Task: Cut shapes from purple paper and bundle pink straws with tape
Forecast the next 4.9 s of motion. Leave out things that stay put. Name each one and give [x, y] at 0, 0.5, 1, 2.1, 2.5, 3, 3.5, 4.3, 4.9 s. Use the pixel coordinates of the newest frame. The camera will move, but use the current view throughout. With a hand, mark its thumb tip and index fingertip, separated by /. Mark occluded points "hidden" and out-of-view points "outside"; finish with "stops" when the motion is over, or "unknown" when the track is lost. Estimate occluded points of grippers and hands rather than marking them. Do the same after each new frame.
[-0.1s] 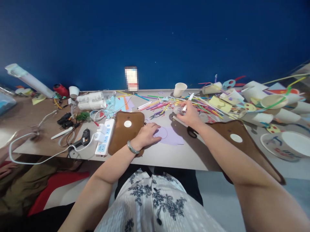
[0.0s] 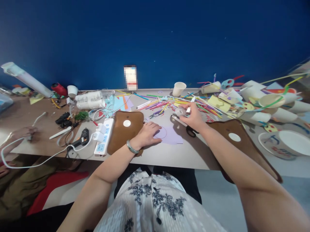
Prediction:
white marker pen: [191, 104] [179, 121] [179, 121] [191, 123] [183, 124] [181, 124] [181, 125] [178, 127] [172, 123]
clear tape roll: [180, 112] [171, 130] [170, 130] [169, 129] stops
left hand: [161, 140]/[162, 129] [163, 136]/[163, 127] [165, 135]/[166, 124] [172, 135]/[167, 125] [171, 134]/[167, 126] stops
right hand: [180, 117]/[183, 110] [175, 136]/[175, 129] [173, 135]/[175, 129] [187, 123]/[181, 121] [179, 124]/[179, 126] [176, 125]/[176, 127] [175, 126]/[174, 127] [173, 127]/[173, 128] [170, 124]/[172, 126]

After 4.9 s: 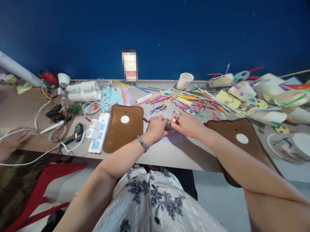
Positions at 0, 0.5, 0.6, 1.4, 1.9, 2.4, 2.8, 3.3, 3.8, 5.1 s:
white marker pen: [174, 120] [176, 118] [177, 118] [184, 122] [191, 122] [187, 124] [186, 124] [191, 123] [195, 130] [193, 133]
clear tape roll: [169, 126] [170, 126] [171, 126] [172, 125] [170, 130] [173, 132] stops
left hand: [172, 130]/[167, 124] [171, 131]/[167, 123] [171, 131]/[168, 123] [172, 131]/[168, 123] [172, 135]/[170, 124] [175, 139]/[172, 127] stops
right hand: [173, 122]/[174, 123] [174, 119]/[180, 123] [175, 119]/[179, 123] [179, 121]/[180, 124] [179, 130]/[181, 121] [176, 136]/[178, 127] [176, 137]/[178, 127] [183, 130]/[181, 121] [194, 129]/[189, 128] [189, 131]/[186, 132]

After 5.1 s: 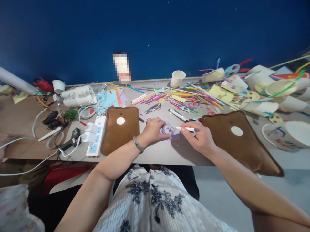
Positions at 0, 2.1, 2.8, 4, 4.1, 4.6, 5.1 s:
white marker pen: [186, 129] [177, 123] [171, 121] [172, 128] [173, 128] [189, 116] [174, 111]
clear tape roll: [167, 130] [166, 130] [167, 130] [165, 130] [166, 130] [165, 119] [166, 120]
left hand: [170, 136]/[166, 126] [169, 135]/[165, 128] [169, 136]/[164, 129] [169, 135]/[165, 128] [169, 135]/[165, 128] [168, 125]/[162, 114] [164, 124]/[164, 114]
right hand: [183, 128]/[181, 129] [174, 121]/[175, 126] [170, 122]/[174, 125] [168, 128]/[168, 133] [170, 129]/[170, 133] [181, 124]/[179, 117] [164, 127]/[164, 115]

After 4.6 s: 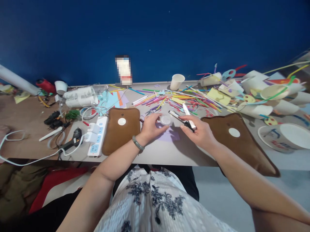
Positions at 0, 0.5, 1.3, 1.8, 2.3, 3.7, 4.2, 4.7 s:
white marker pen: [189, 117] [174, 112] [146, 89] [162, 76] [220, 110] [171, 117] [169, 121] [169, 119]
clear tape roll: [166, 120] [167, 120] [138, 98] [132, 93] stops
dark marker cap: [141, 121] [141, 121] hidden hidden hidden hidden [151, 113] [154, 115]
left hand: [168, 126]/[163, 116] [165, 125]/[164, 115] [150, 115]/[142, 103] [145, 114]/[140, 102] [155, 120]/[158, 116] [141, 119]/[145, 120] [151, 111]/[151, 109] [156, 113]/[155, 112]
right hand: [181, 125]/[179, 118] [165, 127]/[165, 116] [141, 97]/[141, 92] [158, 81]/[155, 81] [209, 113]/[212, 106] [171, 116]/[170, 117] [170, 122]/[167, 121] [171, 119]/[168, 119]

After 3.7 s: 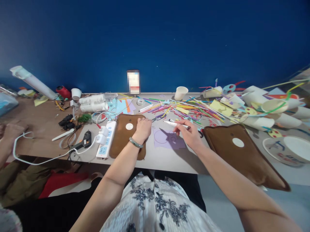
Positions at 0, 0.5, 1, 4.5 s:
purple paper sheet: [168, 139] [168, 139] [168, 139] [136, 110]
left hand: [148, 125]/[151, 127] [158, 118]/[158, 117] [163, 120]/[161, 119] [135, 111]/[134, 113]
right hand: [176, 124]/[175, 125] [176, 129]/[173, 128] [176, 126]/[173, 126] [169, 115]/[165, 115]

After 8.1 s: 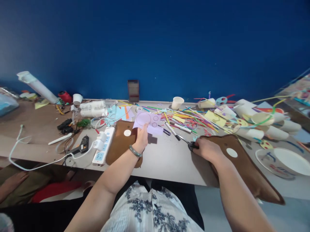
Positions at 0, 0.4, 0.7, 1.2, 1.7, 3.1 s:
purple paper sheet: [148, 122] [150, 123] [153, 124] [160, 134] [161, 124] [145, 119]
black-handled scissors: [191, 145] [201, 148] [215, 116] [176, 122] [180, 122] [159, 132]
right hand: [195, 148]/[196, 148] [209, 152]/[212, 153] [206, 120]/[204, 125] [168, 125]/[171, 128] [169, 122]/[170, 123] [152, 137]/[154, 137]

